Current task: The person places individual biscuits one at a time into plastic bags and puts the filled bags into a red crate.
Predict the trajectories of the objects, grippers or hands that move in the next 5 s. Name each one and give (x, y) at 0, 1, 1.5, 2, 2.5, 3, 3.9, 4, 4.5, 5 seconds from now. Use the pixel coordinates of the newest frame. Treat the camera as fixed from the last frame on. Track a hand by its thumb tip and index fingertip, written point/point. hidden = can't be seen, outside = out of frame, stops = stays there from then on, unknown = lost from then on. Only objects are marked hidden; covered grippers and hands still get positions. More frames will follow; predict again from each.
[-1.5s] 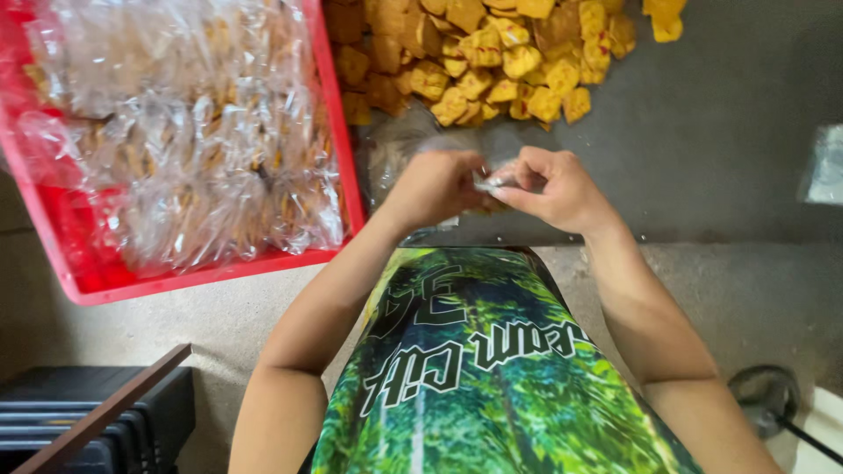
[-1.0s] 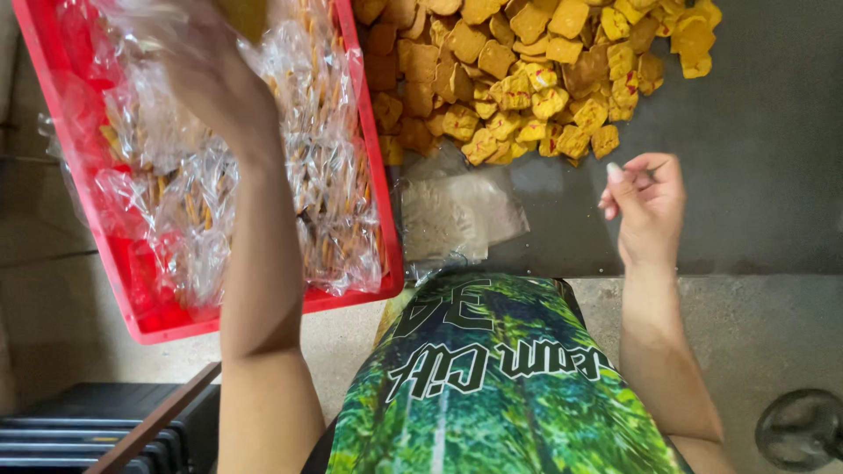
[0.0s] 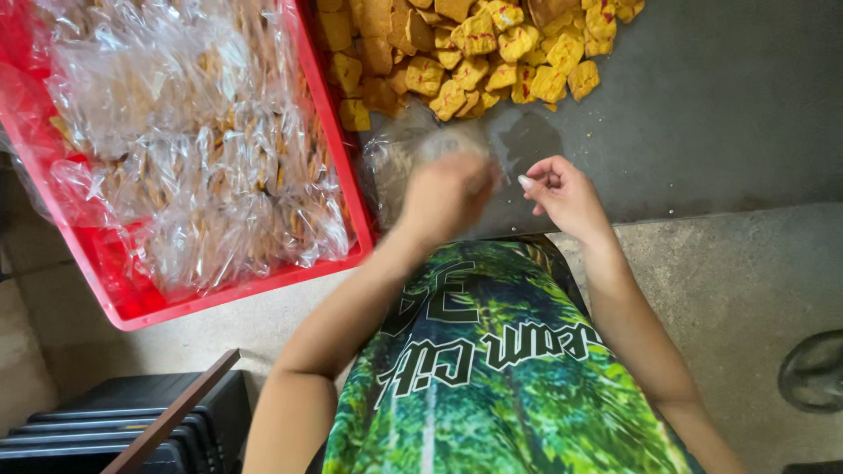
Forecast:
clear plastic bag: (468, 171) (474, 166) (498, 204) (527, 207) (500, 159) (471, 161) (465, 176) stops
stack of yellow biscuits: hidden hidden hidden hidden hidden hidden (566, 166) (560, 167) (555, 163) (548, 191)
left hand: (485, 180)/(478, 178) (466, 178)/(461, 178) (457, 177)/(481, 195) (499, 206)/(495, 198) (511, 195)/(490, 200) (444, 175)/(452, 143) (441, 197)/(450, 163) (442, 197)/(452, 163) (440, 204)/(449, 173) (444, 202)/(452, 171)
right hand: (524, 181)/(529, 176) (509, 188)/(513, 180) (508, 187)/(514, 190) (532, 176)/(539, 181) (527, 167)/(532, 173) (537, 81)/(566, 42) (568, 156)/(586, 144) (562, 159)/(583, 145) (552, 160)/(579, 141) (541, 208)/(559, 184)

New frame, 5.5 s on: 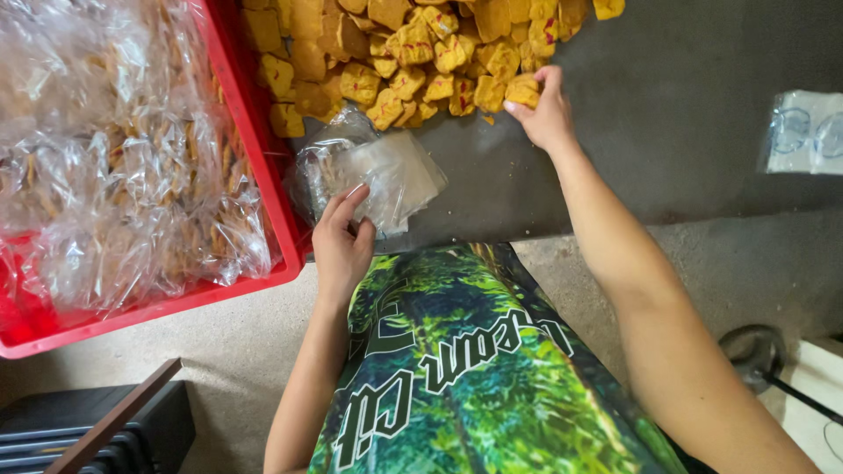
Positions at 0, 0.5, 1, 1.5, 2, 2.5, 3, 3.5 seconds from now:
clear plastic bag: (379, 191) (376, 174) (370, 178) (402, 174) (400, 165) (404, 181) (406, 187) (406, 187)
stack of yellow biscuits: (523, 91) (505, 12) (552, 31) (442, 167) (424, 173) (396, 187) (406, 185) (399, 195)
left hand: (363, 222)/(366, 188) (362, 209)/(358, 177) (362, 208)/(358, 176) (402, 195)/(408, 150) (408, 197)/(397, 142) (396, 207)/(397, 149) (390, 187)/(362, 136) (407, 214)/(370, 168)
right hand: (510, 107)/(537, 80) (504, 32)/outside (542, 33)/(546, 17) (438, 181)/(453, 146) (414, 176)/(431, 150) (411, 179)/(434, 139) (433, 176)/(444, 184) (435, 201)/(441, 200)

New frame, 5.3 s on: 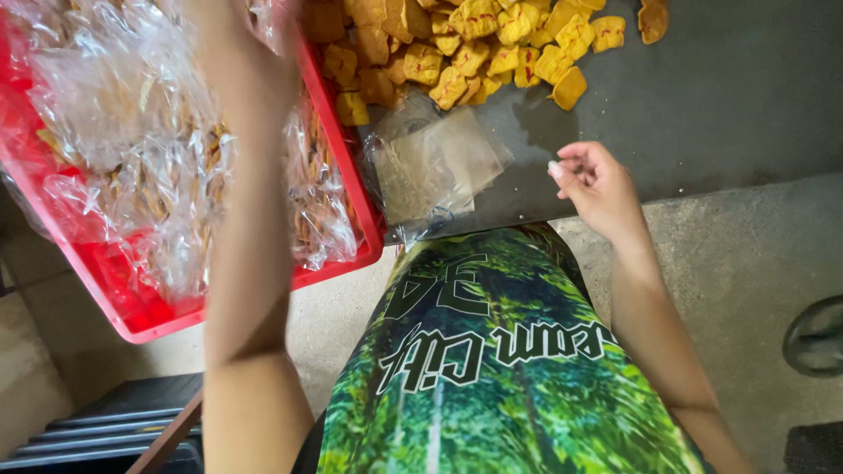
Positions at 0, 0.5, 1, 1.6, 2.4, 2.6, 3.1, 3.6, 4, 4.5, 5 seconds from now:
clear plastic bag: (454, 155) (476, 148) (509, 171) (506, 177) (485, 167) (488, 168) (487, 168) (498, 162) (497, 157) (491, 156) (529, 126)
stack of yellow biscuits: (569, 88) (569, 88) (569, 88) (569, 88) (578, 92) (610, 75) (606, 65) (603, 120) (587, 89) (567, 94) (530, 153)
right hand: (554, 171)/(560, 156) (536, 167)/(541, 152) (531, 174)/(531, 166) (560, 160)/(572, 145) (569, 120)/(589, 86) (608, 68)/(620, 58) (618, 54)/(632, 41) (610, 120)/(620, 101) (583, 102)/(598, 84) (564, 105)/(585, 74) (535, 170)/(552, 129)

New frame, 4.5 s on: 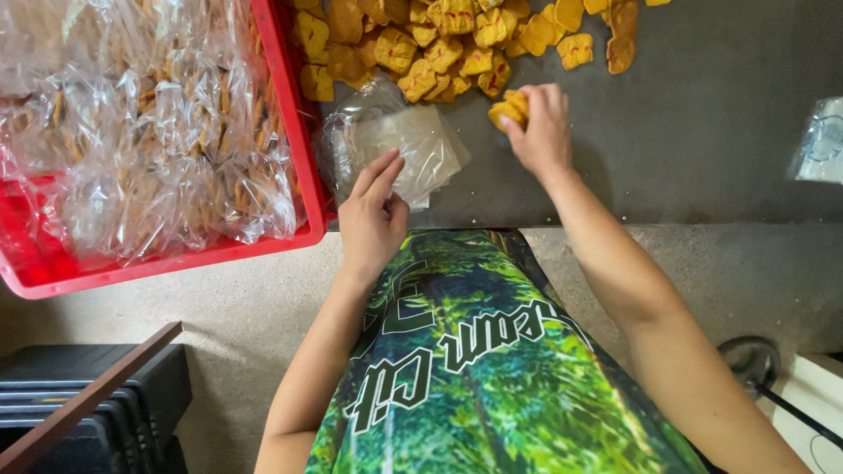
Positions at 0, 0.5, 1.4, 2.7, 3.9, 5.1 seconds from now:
clear plastic bag: (416, 158) (461, 134) (471, 161) outside outside outside
stack of yellow biscuits: (510, 111) (462, 162) (458, 168) outside outside outside
clear plastic bag: hidden hidden hidden (386, 155) (407, 145) (406, 155)
left hand: (391, 197)/(401, 159) (453, 176)/(445, 123) (451, 177)/(454, 114) outside (428, 167)/(417, 153) (401, 154)/(395, 159)
right hand: (504, 120)/(525, 92) (457, 178)/(477, 140) (473, 194)/(469, 147) (537, 139)/(546, 129) (496, 149)/(509, 131) (415, 163)/(431, 139)

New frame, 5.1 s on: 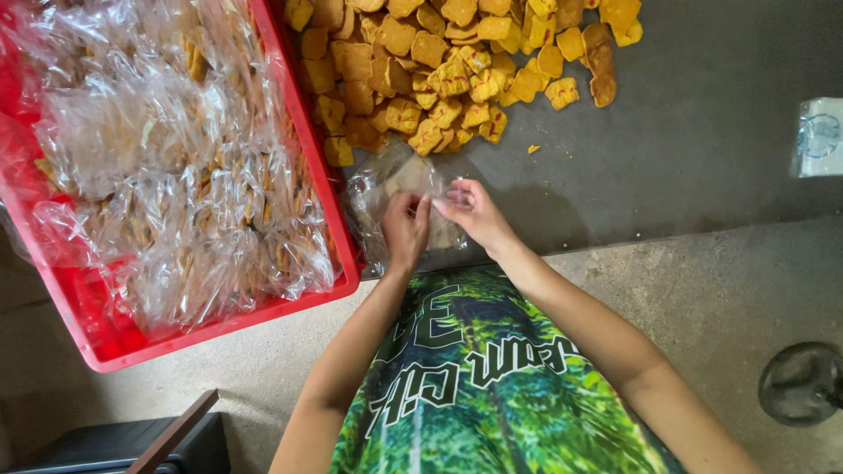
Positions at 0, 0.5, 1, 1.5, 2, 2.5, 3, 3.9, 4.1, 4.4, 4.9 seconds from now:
clear plastic bag: (432, 198) (461, 188) (487, 220) (479, 196) (472, 185) (450, 199) stops
stack of yellow biscuits: hidden hidden hidden hidden hidden (646, 103) (560, 162) (537, 173) (545, 167) (572, 105) (546, 107)
left hand: (428, 196)/(423, 202) (451, 189)/(446, 179) (463, 205)/(453, 190) (490, 214)/(482, 208) (458, 212)/(470, 190) (434, 231)/(434, 197) (428, 230)/(437, 197) (431, 227)/(437, 195) stops
right hand: (441, 203)/(453, 181) (458, 173)/(451, 167) (494, 196)/(494, 206) (485, 208)/(497, 207) (508, 176)/(515, 158) (635, 85)/(650, 77) (567, 155)/(583, 150) (532, 185)/(548, 161) (544, 175)/(555, 156) (563, 120)/(590, 100) (544, 116)/(568, 95)

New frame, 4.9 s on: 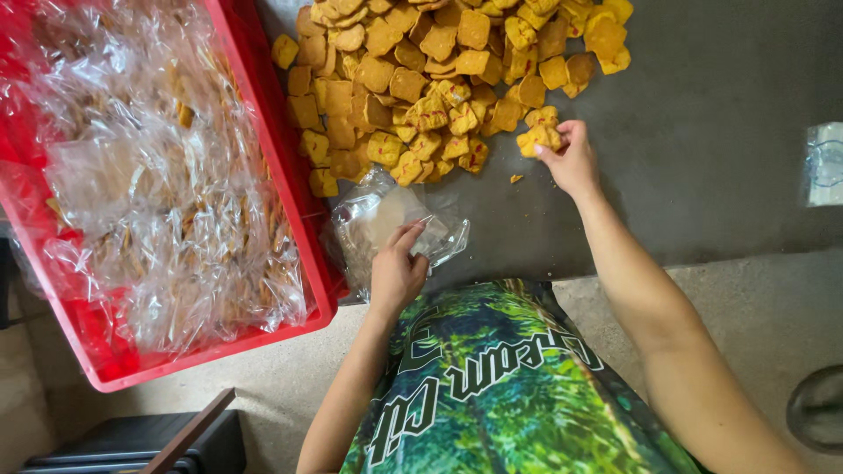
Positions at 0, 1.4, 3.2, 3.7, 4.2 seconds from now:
clear plastic bag: (432, 233) (421, 244) (437, 258) (114, 63) hidden
stack of yellow biscuits: (539, 140) (503, 157) hidden (135, 75) hidden
left hand: (419, 258)/(423, 226) (411, 266)/(417, 228) (440, 280)/(433, 254) (140, 75)/(126, 73) (286, 187)/(282, 154)
right hand: (536, 149)/(561, 129) (493, 168)/(507, 142) (441, 258)/(450, 246) (498, 249)/(502, 221) (460, 257)/(466, 238)

